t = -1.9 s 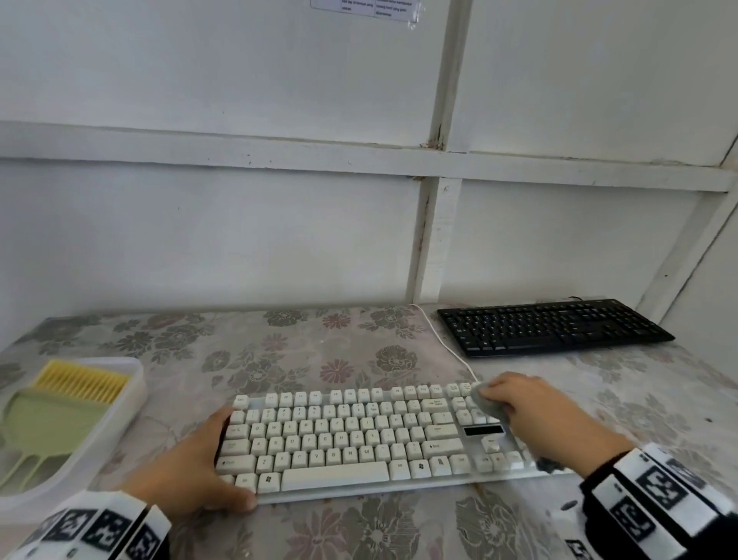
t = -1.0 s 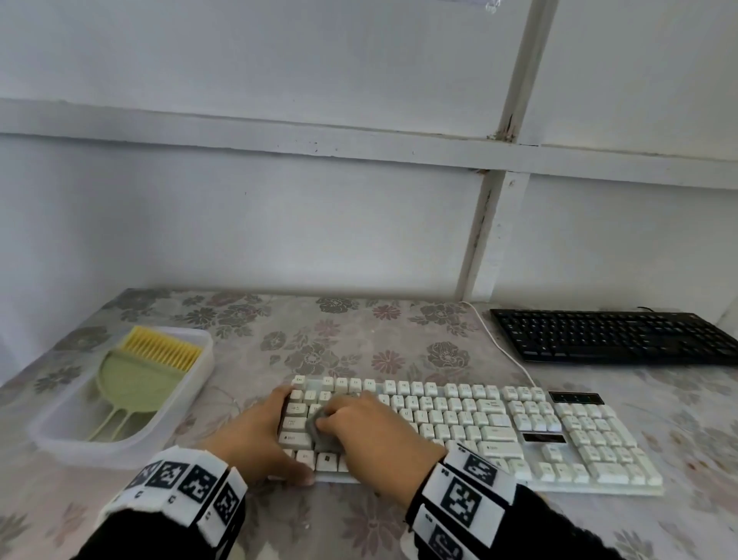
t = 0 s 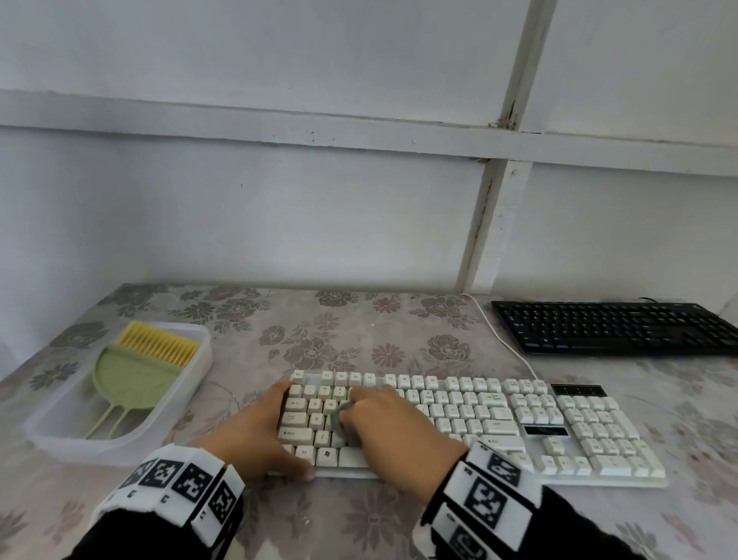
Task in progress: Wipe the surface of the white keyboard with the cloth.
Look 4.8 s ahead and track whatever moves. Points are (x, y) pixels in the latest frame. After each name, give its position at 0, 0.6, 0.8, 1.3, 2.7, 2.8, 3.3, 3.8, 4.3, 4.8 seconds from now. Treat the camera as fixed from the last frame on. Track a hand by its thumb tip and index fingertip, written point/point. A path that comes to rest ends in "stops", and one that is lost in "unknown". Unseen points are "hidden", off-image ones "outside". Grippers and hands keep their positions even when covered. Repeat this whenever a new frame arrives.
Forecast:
grey cloth: (345, 425) (291, 426) (328, 427) (383, 416) (406, 428) (436, 429) (505, 413) (434, 431) (561, 435) (530, 432)
left hand: (317, 474)/(303, 373) (315, 469)/(298, 372) (315, 474)/(301, 373) (316, 474)/(298, 372) (316, 476)/(297, 372) (317, 477)/(297, 373) (318, 477)/(299, 374) (316, 474)/(297, 373) (322, 481)/(300, 375) (328, 491)/(305, 374)
right hand: (368, 422)/(347, 432) (307, 430)/(287, 426) (353, 425)/(331, 435) (399, 411)/(379, 419) (430, 429)/(403, 425) (457, 429)/(431, 427) (515, 407)/(490, 405) (460, 426)/(425, 419) (586, 436)/(561, 435) (543, 429)/(526, 441)

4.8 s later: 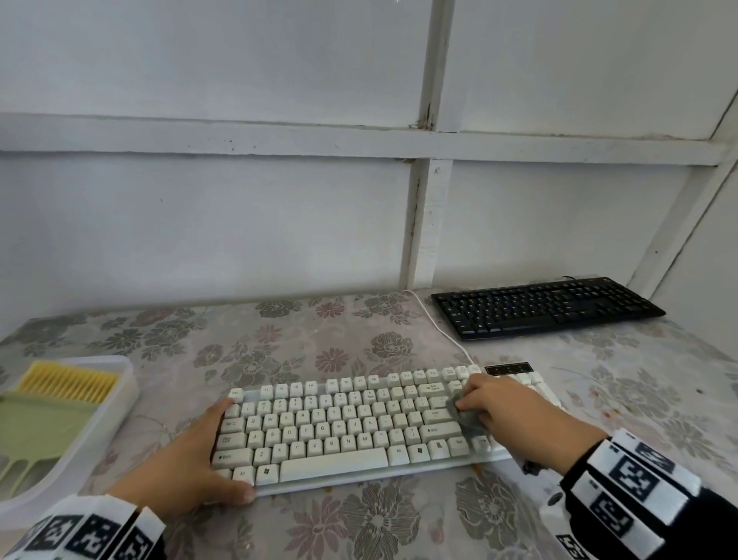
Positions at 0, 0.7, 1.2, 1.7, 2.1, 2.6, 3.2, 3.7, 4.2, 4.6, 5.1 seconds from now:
grey cloth: (466, 416) (475, 421) (520, 396) (568, 405) (537, 408) (548, 390) (284, 443) (248, 464) (360, 446) (227, 459) (338, 447)
left hand: (261, 511)/(241, 392) (257, 514)/(243, 395) (257, 511)/(244, 395) (259, 507)/(243, 395) (257, 510)/(242, 394) (255, 504)/(240, 393) (265, 508)/(239, 391) (256, 493)/(233, 386) stops
right hand: (476, 411)/(463, 424) (490, 412)/(469, 418) (533, 386)/(523, 407) (586, 399)/(569, 406) (551, 405)/(529, 407) (560, 386)/(527, 378) (305, 434)/(273, 432) (276, 455)/(249, 458) (380, 438)/(360, 448) (245, 450)/(232, 457) (355, 440)/(342, 454)

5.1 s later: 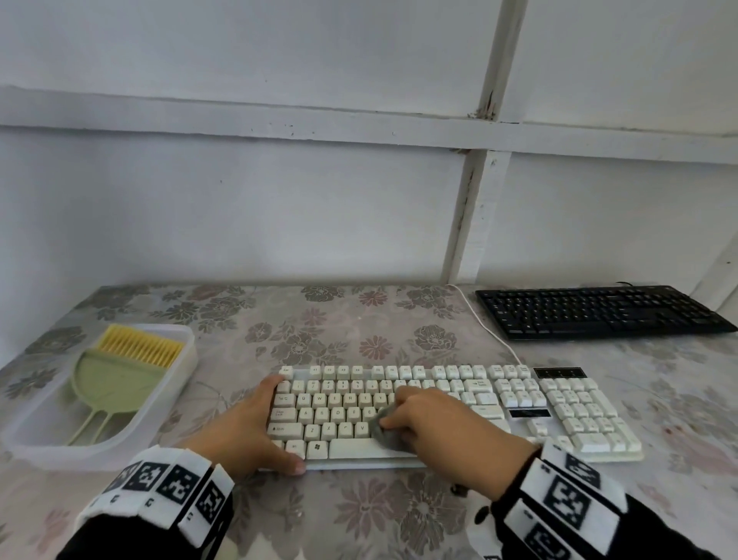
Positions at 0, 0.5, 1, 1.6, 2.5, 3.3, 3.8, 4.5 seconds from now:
grey cloth: (386, 432) (284, 430) (375, 434) (443, 440) (442, 429) (420, 434) (526, 433) (567, 433)
left hand: (308, 468)/(287, 369) (306, 466)/(286, 366) (309, 468)/(289, 368) (309, 473)/(288, 372) (307, 471)/(289, 371) (312, 475)/(288, 372) (315, 488)/(291, 373) (314, 486)/(295, 374)
right hand: (404, 427)/(390, 439) (304, 425)/(277, 423) (394, 422)/(372, 427) (458, 429)/(424, 421) (466, 425)/(444, 429) (446, 433)/(426, 439) (551, 428)/(516, 431) (550, 433)/(540, 434)

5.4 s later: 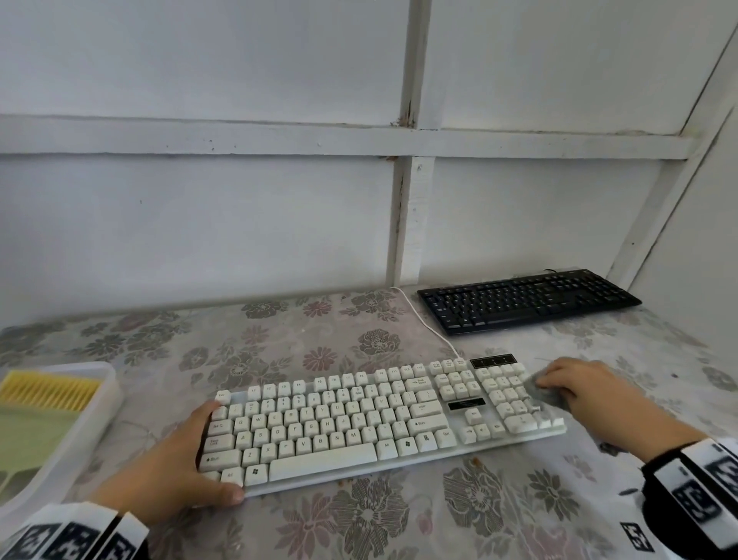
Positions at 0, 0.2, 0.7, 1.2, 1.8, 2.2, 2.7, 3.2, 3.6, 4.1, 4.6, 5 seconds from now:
grey cloth: (545, 393) (514, 410) (565, 401) (305, 436) (200, 473) (286, 466) (280, 439) (280, 467) (384, 452) (403, 447) (425, 428) (429, 445)
left hand: (249, 512)/(231, 396) (246, 511)/(230, 394) (248, 511)/(230, 396) (249, 500)/(222, 394) (222, 498)/(217, 392) (216, 519)/(223, 397) (216, 517)/(223, 395) (211, 516)/(222, 394) (214, 513)/(222, 396) (226, 511)/(226, 398) stops
right hand: (559, 387)/(540, 393) (515, 406)/(487, 400) (577, 393)/(552, 396) (322, 429)/(291, 429) (223, 471)/(209, 475) (297, 466)/(278, 476) (286, 429)/(260, 433) (297, 465)/(272, 481) (397, 449)/(373, 458) (412, 446)/(381, 442) (421, 419)/(393, 408) (441, 448)/(417, 446)

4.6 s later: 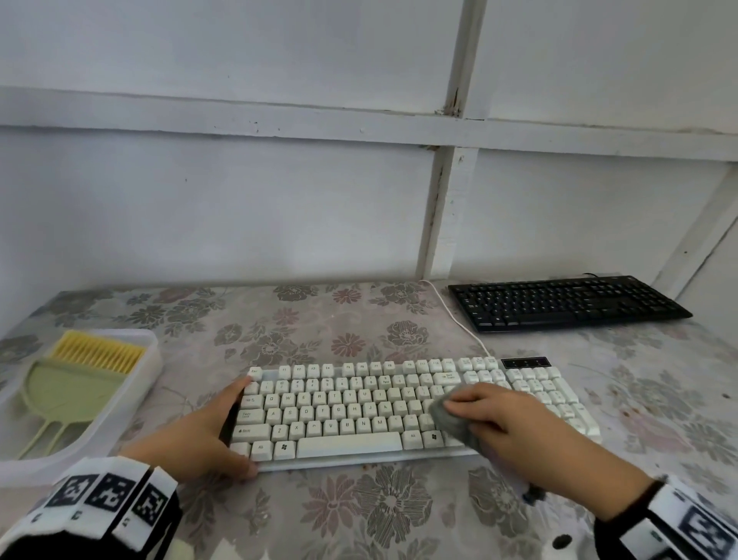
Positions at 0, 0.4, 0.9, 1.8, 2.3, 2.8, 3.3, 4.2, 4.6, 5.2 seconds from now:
grey cloth: (454, 423) (457, 440) (501, 437) (496, 434) (540, 439) (611, 433) (494, 428) (584, 438) (576, 368) (590, 408)
right hand: (451, 413)/(423, 400) (469, 445)/(443, 440) (507, 441)/(492, 450) (500, 443)/(475, 435) (543, 437)/(513, 429) (616, 438)/(579, 427) (493, 432)/(465, 410) (589, 449)/(552, 414) (579, 360)/(556, 351) (571, 393)/(585, 405)

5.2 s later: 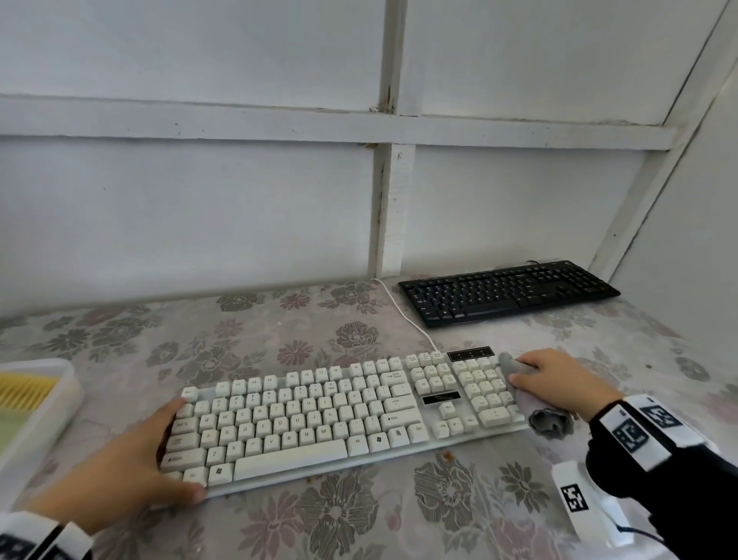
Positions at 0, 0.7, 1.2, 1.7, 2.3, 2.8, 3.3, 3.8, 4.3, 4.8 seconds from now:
grey cloth: (528, 393) (559, 422) (248, 413) (157, 434) (152, 522) (412, 452) (435, 449) (162, 426) outside outside
left hand: (195, 520)/(197, 398) (205, 513)/(195, 397) (185, 500)/(137, 399) (173, 497)/(131, 406) (136, 546)/(113, 407) (175, 458)/(154, 375) (132, 426)/(139, 384) outside outside outside
right hand: (511, 379)/(523, 390) (533, 405)/(531, 410) (228, 397)/(216, 388) (150, 427)/(170, 422) (185, 493)/(151, 510) (416, 475)/(381, 445) (416, 445)/(379, 416) (122, 416)/(121, 366) outside/(10, 347) outside/(15, 359)

